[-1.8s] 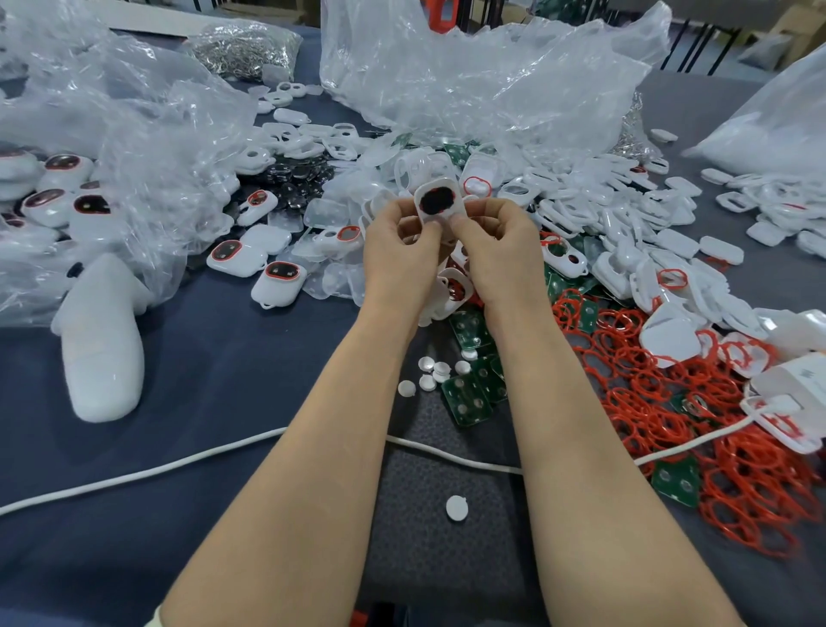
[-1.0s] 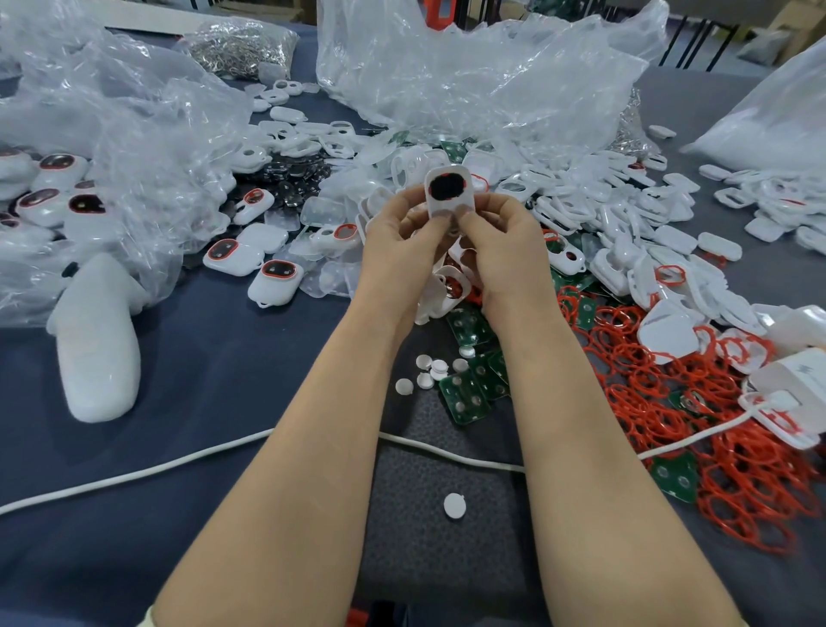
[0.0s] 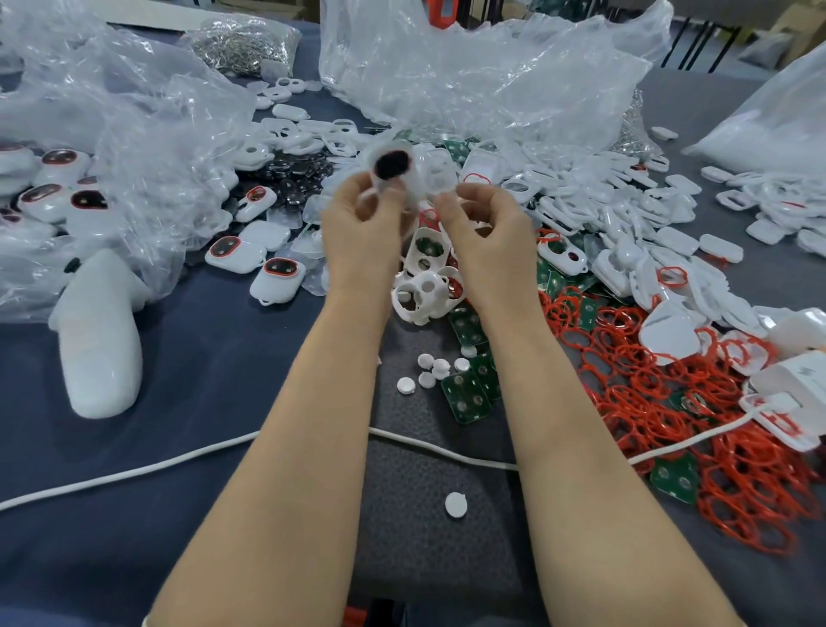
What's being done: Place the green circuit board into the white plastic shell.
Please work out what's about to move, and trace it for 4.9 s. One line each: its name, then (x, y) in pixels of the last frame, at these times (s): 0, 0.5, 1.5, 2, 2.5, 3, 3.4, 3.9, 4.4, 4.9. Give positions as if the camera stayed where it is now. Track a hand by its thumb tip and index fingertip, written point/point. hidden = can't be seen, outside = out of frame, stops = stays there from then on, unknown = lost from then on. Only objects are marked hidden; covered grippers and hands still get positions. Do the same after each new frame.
white plastic shell with red-rimmed black window: (394, 171) (338, 175) (441, 218) (443, 229) (448, 227) (449, 227) (452, 232) (409, 206) (417, 213) (421, 219)
translucent plastic insert: hidden hidden (482, 177) (457, 205) (448, 222) (449, 223) (453, 229) (409, 204) (417, 211) (421, 218)
green circuit board: hidden hidden hidden hidden hidden hidden hidden hidden (520, 251) (512, 233)
left hand: (399, 184)/(395, 178) (350, 187)/(345, 183) (402, 191)/(444, 207) (404, 192)/(446, 218) (447, 223)/(453, 223) (454, 235)/(450, 226) (452, 227)/(452, 223) (405, 207)/(404, 195) (414, 211)/(410, 193) (418, 217)/(412, 199)
right hand: (443, 194)/(450, 193) (371, 273)/(373, 269) (499, 187)/(500, 185) (482, 193)/(474, 185) (457, 205)/(466, 209) (468, 212)/(471, 207) (470, 208)/(472, 208) (525, 255)/(512, 253) (510, 263)/(524, 256) (489, 238)/(523, 220)

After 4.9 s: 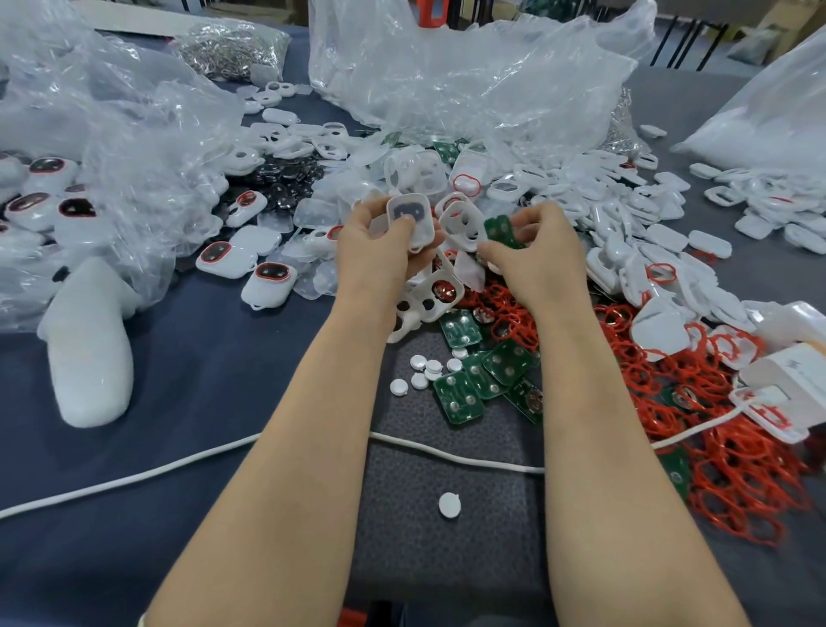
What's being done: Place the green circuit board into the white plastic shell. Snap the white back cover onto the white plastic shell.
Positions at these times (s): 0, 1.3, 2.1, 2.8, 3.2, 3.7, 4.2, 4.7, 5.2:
white plastic shell with red-rimmed black window: (410, 221) (422, 224) (433, 231) (444, 236) (445, 236) (444, 228) (445, 222) (445, 222) (318, 200)
translucent plastic insert: (410, 220) (422, 223) (433, 232) hidden hidden hidden hidden hidden hidden
green circuit board: (502, 233) (491, 202) (456, 208) (446, 233) (444, 231) (441, 222) (445, 217) (444, 217) (317, 198)
left hand: (407, 218)/(401, 201) (421, 234)/(417, 205) (388, 189)/(436, 210) (402, 182)/(451, 210) (422, 194)/(450, 210) (440, 231)/(446, 206) (443, 231)/(448, 202) (444, 229)/(448, 202) (322, 202)/(301, 191)
right hand: (479, 238)/(512, 219) (491, 217)/(483, 177) (478, 194)/(471, 185) (462, 209)/(445, 208) (457, 207)/(449, 197) (449, 207)/(452, 215) (455, 212)/(456, 208) (456, 215)/(455, 209) (390, 219)/(397, 190)

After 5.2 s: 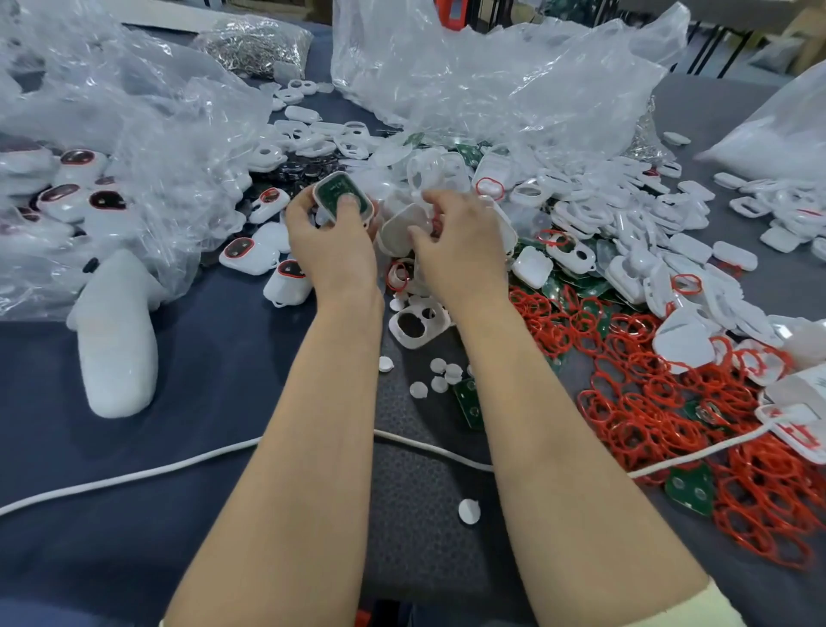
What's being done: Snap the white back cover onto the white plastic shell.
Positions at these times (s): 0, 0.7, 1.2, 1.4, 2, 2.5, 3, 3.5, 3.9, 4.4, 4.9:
white plastic shell with red-rimmed black window: (343, 199) (436, 214) (447, 216) (449, 221) (464, 227) (471, 229) (470, 213) (473, 228) (476, 218) (458, 212) (462, 228)
green circuit board: (342, 197) (436, 212) hidden hidden hidden hidden hidden hidden hidden hidden hidden
white back cover: (404, 229) (466, 197) (451, 210) (449, 217) (464, 225) (471, 227) (470, 211) (473, 226) (477, 215) (458, 209) (462, 227)
left hand: (347, 201)/(326, 189) (414, 203)/(433, 196) (437, 198)/(444, 193) (438, 200)/(443, 196) (455, 205)/(458, 205) (474, 221)/(471, 208) (474, 230)/(472, 188) (468, 221)/(474, 201) (474, 236)/(477, 198) (451, 219)/(451, 198) (455, 208)/(464, 193)
right hand: (414, 220)/(421, 191) (477, 207)/(473, 197) (465, 215)/(468, 207) (468, 203)/(471, 213) (481, 202)/(471, 207) (489, 199)/(465, 202) (478, 217)/(458, 213) (483, 202)/(461, 206) (478, 211)/(459, 216) (462, 222)/(447, 210) (471, 201)/(459, 191)

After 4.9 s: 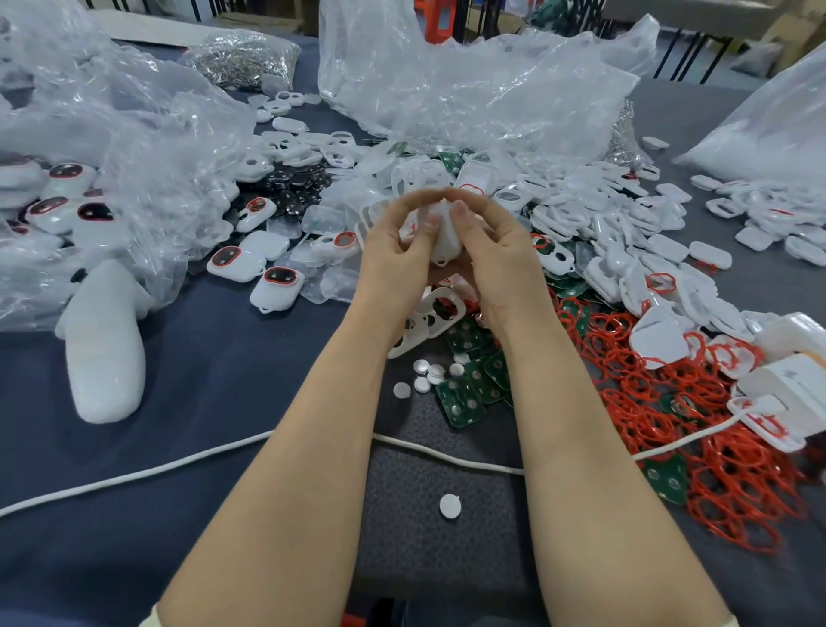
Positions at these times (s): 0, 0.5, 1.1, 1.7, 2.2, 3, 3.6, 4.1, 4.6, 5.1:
white plastic shell with red-rimmed black window: (444, 233) (453, 231) (431, 209) (447, 216) (462, 221) (453, 221) (447, 216) (466, 214) (446, 217) (446, 220)
white back cover: (444, 231) (453, 228) hidden hidden hidden hidden hidden (466, 214) (446, 215) (446, 218)
left hand: (436, 214)/(445, 199) (450, 222)/(454, 195) (431, 221)/(420, 204) (447, 222)/(444, 213) (436, 220)/(441, 212) (447, 217)/(450, 213) (435, 211)/(441, 206) (449, 213)/(448, 191) (427, 232)/(436, 219) (449, 211)/(449, 204)
right hand: (451, 206)/(440, 197) (468, 208)/(449, 215) (462, 222)/(453, 196) (462, 209)/(452, 207) (470, 205)/(459, 215) (459, 216)/(458, 212) (451, 211)/(445, 200) (469, 226)/(473, 205) (440, 236)/(439, 226) (447, 221)/(442, 224)

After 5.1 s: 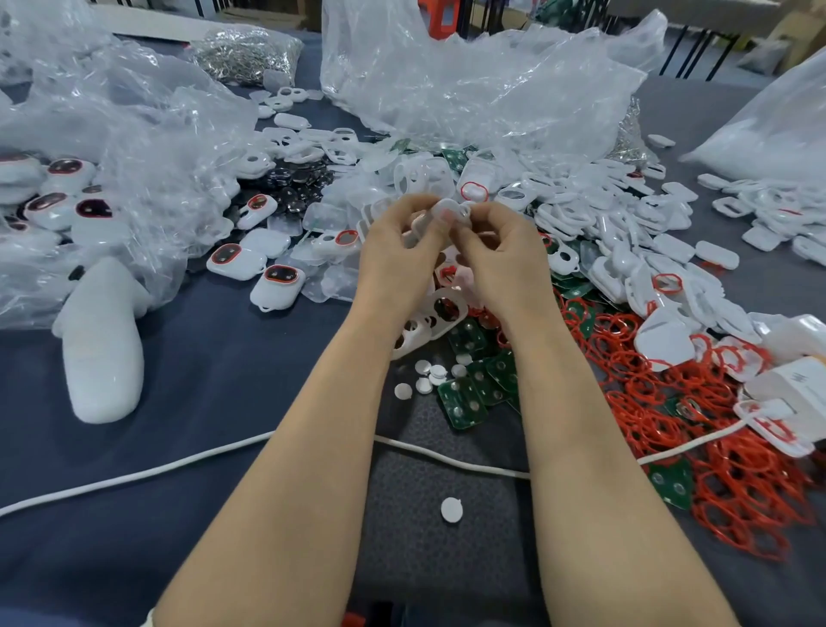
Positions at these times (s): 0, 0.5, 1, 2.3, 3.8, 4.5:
white plastic shell with red-rimmed black window: (447, 219) (444, 215) (438, 221) (438, 213) (437, 213) (424, 201)
left hand: (450, 209)/(450, 202) (422, 188)/(418, 179) (419, 209)/(414, 190) (441, 209)/(432, 203) (436, 211)/(429, 206) (427, 194)/(424, 191)
right hand: (448, 220)/(443, 223) (455, 225)/(443, 205) (435, 239)/(432, 235) (442, 230)/(431, 225) (437, 233)/(434, 231) (434, 213)/(419, 219)

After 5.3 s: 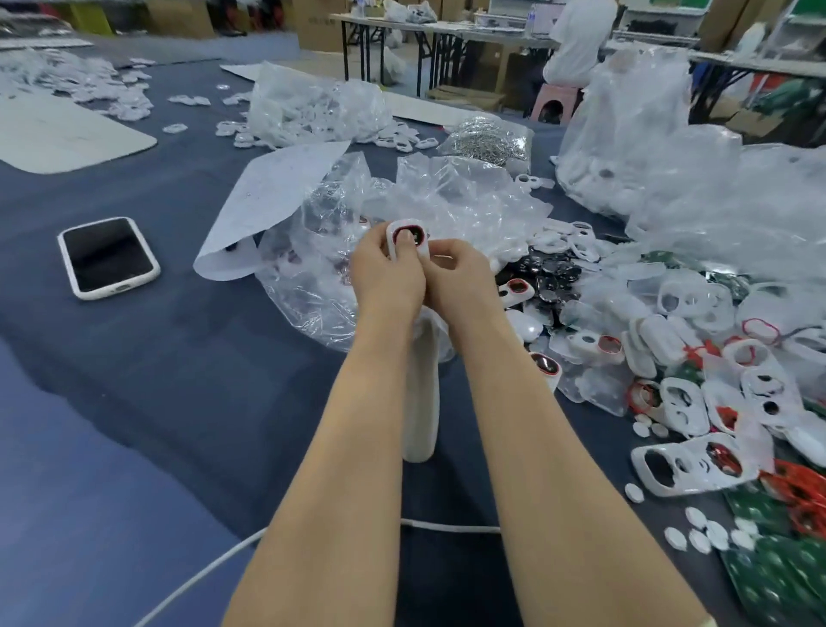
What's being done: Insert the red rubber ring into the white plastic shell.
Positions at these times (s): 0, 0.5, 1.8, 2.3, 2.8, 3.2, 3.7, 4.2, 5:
white plastic shell with red ring: hidden hidden hidden hidden (611, 283) (575, 281) (562, 275) stops
clear plastic bag of assembled white devices: (381, 243) (381, 243) (381, 243) (381, 243) (381, 243) (369, 247) (370, 252) (421, 252) (421, 252)
white plastic shell with round button: hidden hidden hidden hidden hidden hidden hidden (607, 277) (668, 316)
left hand: (403, 234)/(415, 229) (398, 229)/(380, 217) (482, 270)/(485, 254) (448, 255)/(456, 236) (583, 283)/(606, 265) (473, 276)/(452, 260) (461, 246)/(426, 231) (624, 270)/(611, 226) (665, 320)/(686, 328)
right hand: (412, 248)/(419, 248) (408, 243)/(431, 240) (554, 315)/(543, 321) (476, 301)/(482, 292) (651, 278)/(639, 268) (589, 289)/(579, 264) (463, 281)/(465, 263) (650, 266)/(641, 269) (702, 401)/(715, 394)

